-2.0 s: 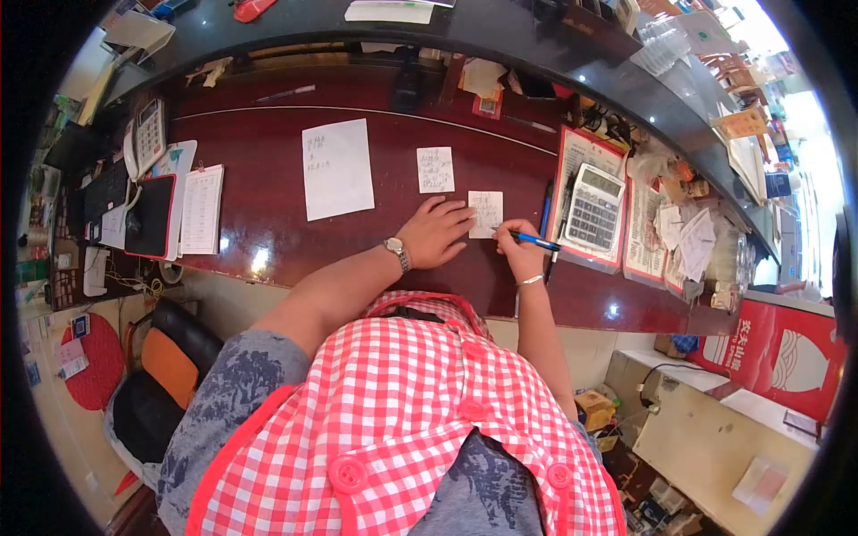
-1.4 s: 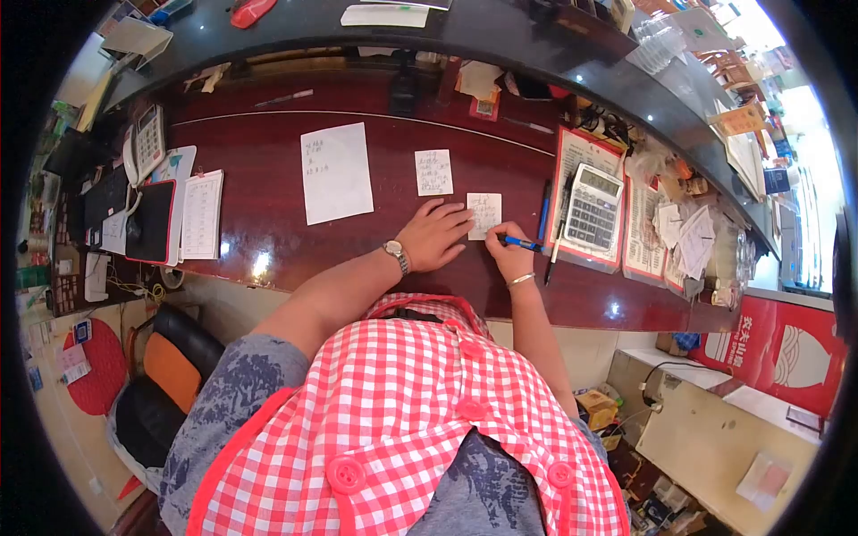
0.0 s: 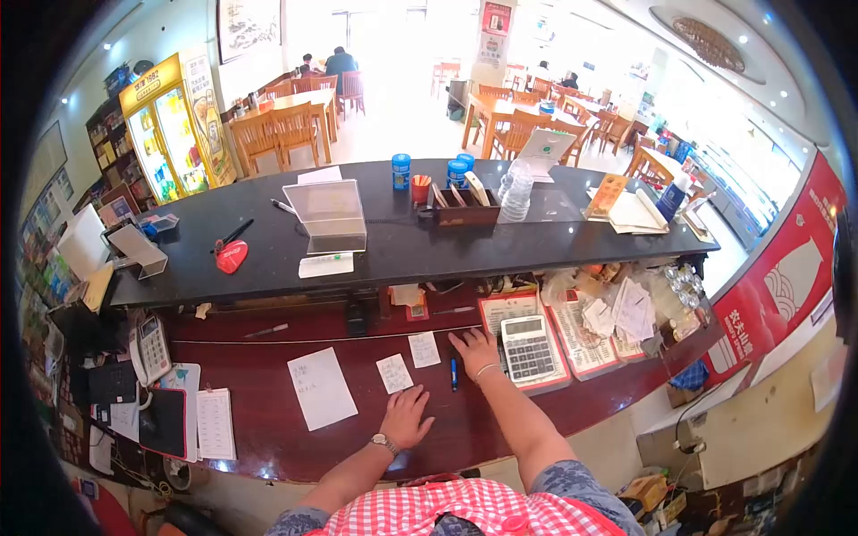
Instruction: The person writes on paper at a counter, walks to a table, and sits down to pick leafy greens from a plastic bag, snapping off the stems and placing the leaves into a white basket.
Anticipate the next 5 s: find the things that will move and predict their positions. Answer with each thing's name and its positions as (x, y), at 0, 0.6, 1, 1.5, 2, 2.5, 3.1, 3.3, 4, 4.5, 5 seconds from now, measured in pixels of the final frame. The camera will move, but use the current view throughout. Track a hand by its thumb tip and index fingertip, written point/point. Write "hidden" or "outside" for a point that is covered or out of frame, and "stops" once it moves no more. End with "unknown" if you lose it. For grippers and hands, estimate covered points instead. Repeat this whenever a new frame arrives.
left hand: (432, 420)/(427, 394) (500, 423)/(498, 401) (653, 448)/(651, 443) (701, 401)/(697, 403) (738, 378)/(736, 380) (734, 335)/(732, 336) (736, 305)/(734, 307) (729, 306)/(725, 308) (693, 319)/(686, 324) (691, 251)/(687, 253) (680, 228)/(676, 229)
right hand: (467, 352)/(454, 337) (603, 472)/(607, 457) (648, 483)/(646, 485) (688, 453)/(684, 458) (711, 431)/(707, 436) (712, 373)/(709, 376) (715, 357)/(713, 360) (719, 341)/(716, 344) (715, 305)/(713, 307) (706, 267)/(705, 271) (706, 253)/(706, 256)

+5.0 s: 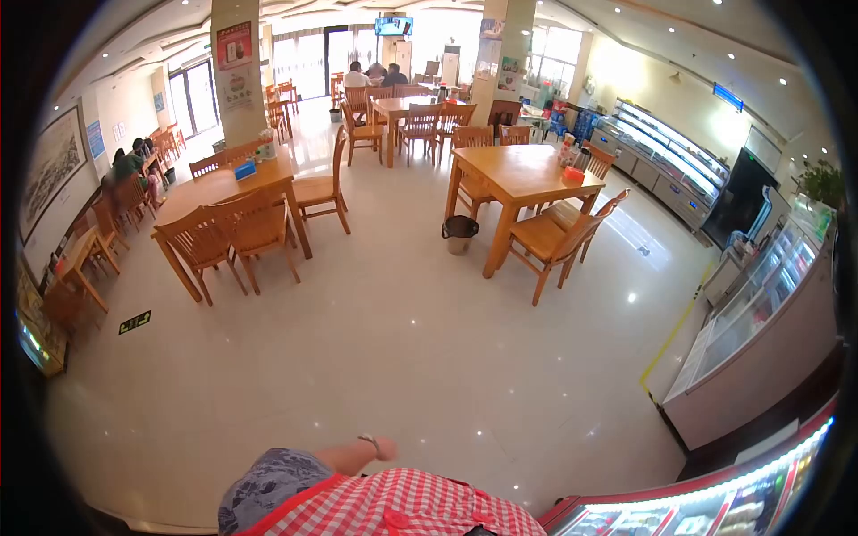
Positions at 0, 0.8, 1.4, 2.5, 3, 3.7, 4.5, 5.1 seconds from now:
left hand: (396, 457)/(389, 453) (553, 286)/(548, 287) (591, 265)/(585, 267) (655, 178)/(656, 180) (663, 168)/(664, 168) (641, 152)/(640, 154) (608, 124)/(609, 122) (595, 124)/(596, 123)
right hand: (511, 498)/(514, 498) (592, 383)/(589, 390) (649, 263)/(649, 266) (667, 207)/(666, 209) (664, 219)/(664, 222) (647, 171)/(647, 173) (635, 163)/(635, 165) (624, 154)/(625, 156)

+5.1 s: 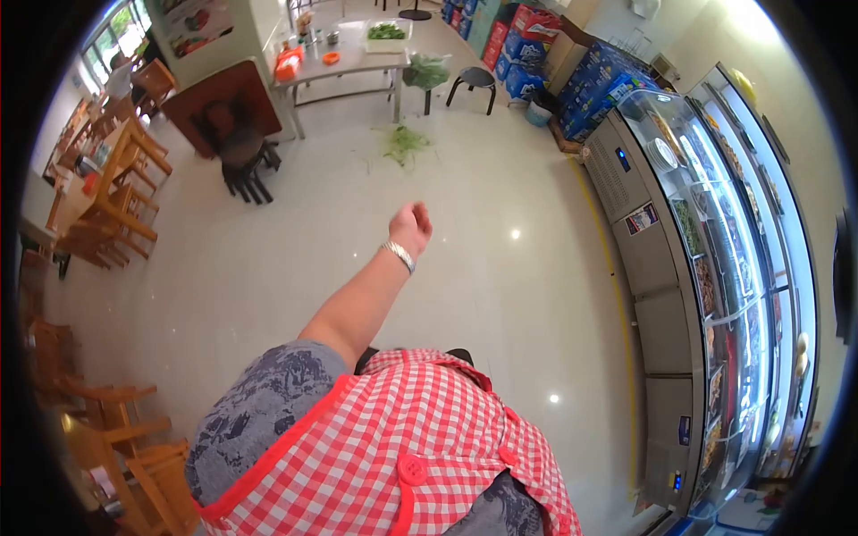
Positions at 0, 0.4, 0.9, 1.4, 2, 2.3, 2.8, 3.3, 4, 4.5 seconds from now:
left hand: (413, 206)/(420, 205) (503, 192)/(496, 199) (450, 147)/(443, 152) (534, 41)/(532, 41) (518, 4)/(515, 4) outside outside (419, 29)/(421, 33) (456, 59)/(449, 63) (446, 72)/(441, 73)
right hand: (518, 421)/(519, 422) (562, 330)/(559, 337) (563, 141)/(563, 144) (568, 143)/(569, 149) (535, 55)/(535, 57) (521, 52)/(522, 56) (493, 32)/(493, 35) (452, 22)/(451, 24) (439, 42)/(433, 44) (423, 45)/(421, 45)

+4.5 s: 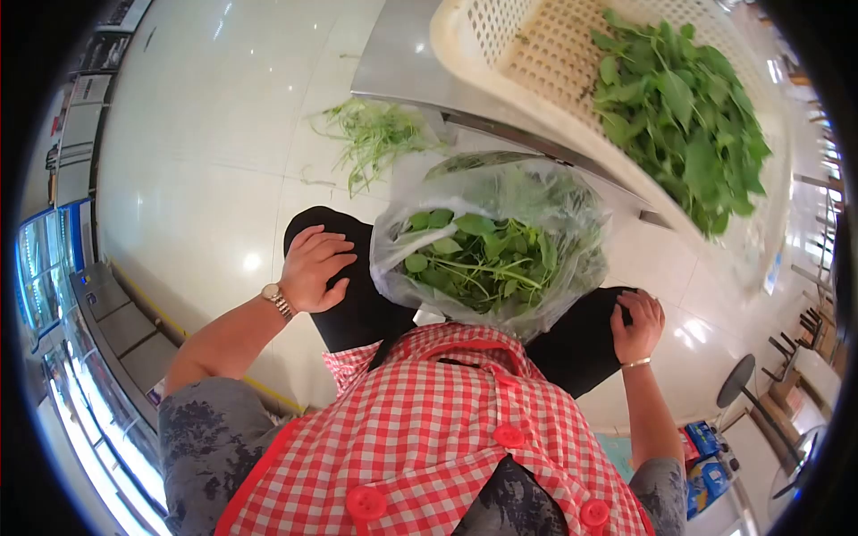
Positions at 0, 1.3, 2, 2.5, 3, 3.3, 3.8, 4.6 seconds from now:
leafy green sprig: hidden (554, 359) (492, 377) (471, 374) (483, 371) (460, 407) (402, 379) (446, 393)
left hand: (344, 277)/(352, 256) (427, 365)/(446, 350) (444, 384)/(458, 368) (440, 375)/(448, 365) (458, 372)/(459, 372) (422, 397)/(427, 397) (355, 367)/(366, 357) (428, 413)/(450, 400)
right hand: (620, 301)/(622, 295) (590, 373)/(592, 363) (489, 398)/(480, 370) (497, 388)/(492, 370) (531, 376)/(527, 369) (522, 409)/(522, 401) unknown

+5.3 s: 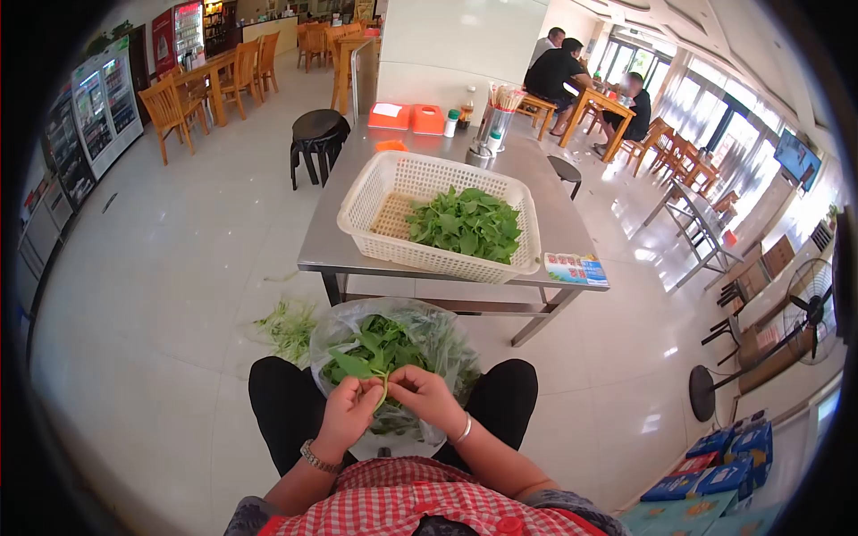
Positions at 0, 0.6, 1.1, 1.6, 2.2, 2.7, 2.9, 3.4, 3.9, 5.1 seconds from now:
leafy green sprig: (377, 378) (376, 390) (367, 394) (377, 398) (376, 418) (361, 410) (349, 383) (354, 384) (357, 370) (362, 366)
left hand: (376, 391)/(380, 388) (372, 394)/(374, 395) (357, 384)/(359, 383) (370, 402)/(370, 403) (376, 412)/(377, 415) (349, 378)/(353, 386) (333, 357)/(340, 368) (335, 348)/(345, 356) (325, 345)/(336, 351) (346, 364)/(347, 360)
right hand: (389, 387)/(389, 385) (385, 402)/(384, 405) (393, 409)/(391, 415) (400, 385)/(389, 376) (388, 407)/(384, 399) (419, 306)/(414, 305) (486, 207)/(490, 197) (375, 377)/(372, 371) (452, 282)/(453, 279) (390, 359)/(390, 358)

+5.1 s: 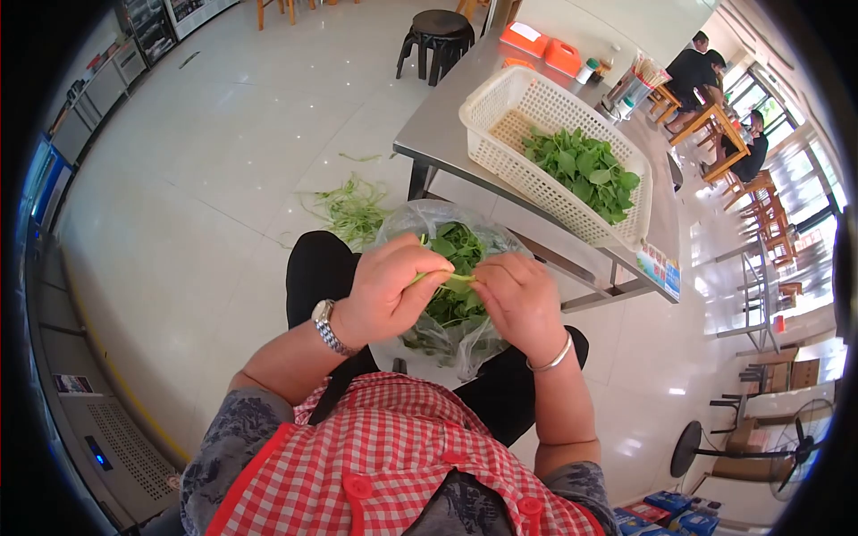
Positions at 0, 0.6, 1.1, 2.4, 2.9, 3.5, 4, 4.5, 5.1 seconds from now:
leafy green sprig: (453, 277) (345, 147) hidden hidden hidden hidden hidden hidden hidden
long-stemmed leafy green sprig: hidden hidden hidden (448, 281) (509, 281) (470, 263) (472, 263) (454, 253) (476, 262)
left hand: (440, 270)/(443, 266) (338, 154)/(337, 141) (431, 284)/(427, 282) (445, 242)/(454, 245) (462, 304)/(469, 309) (467, 299)/(467, 302) (466, 298)/(471, 305) (442, 271)/(459, 292) (450, 286)/(454, 314)
right hand: (484, 281)/(484, 280) (650, 162)/(655, 148) (445, 342)/(451, 337) (454, 314)/(455, 299) (498, 294)/(484, 289) (476, 314)/(459, 314) (468, 320)/(449, 329) (451, 336)/(442, 353) (504, 293)/(491, 288)

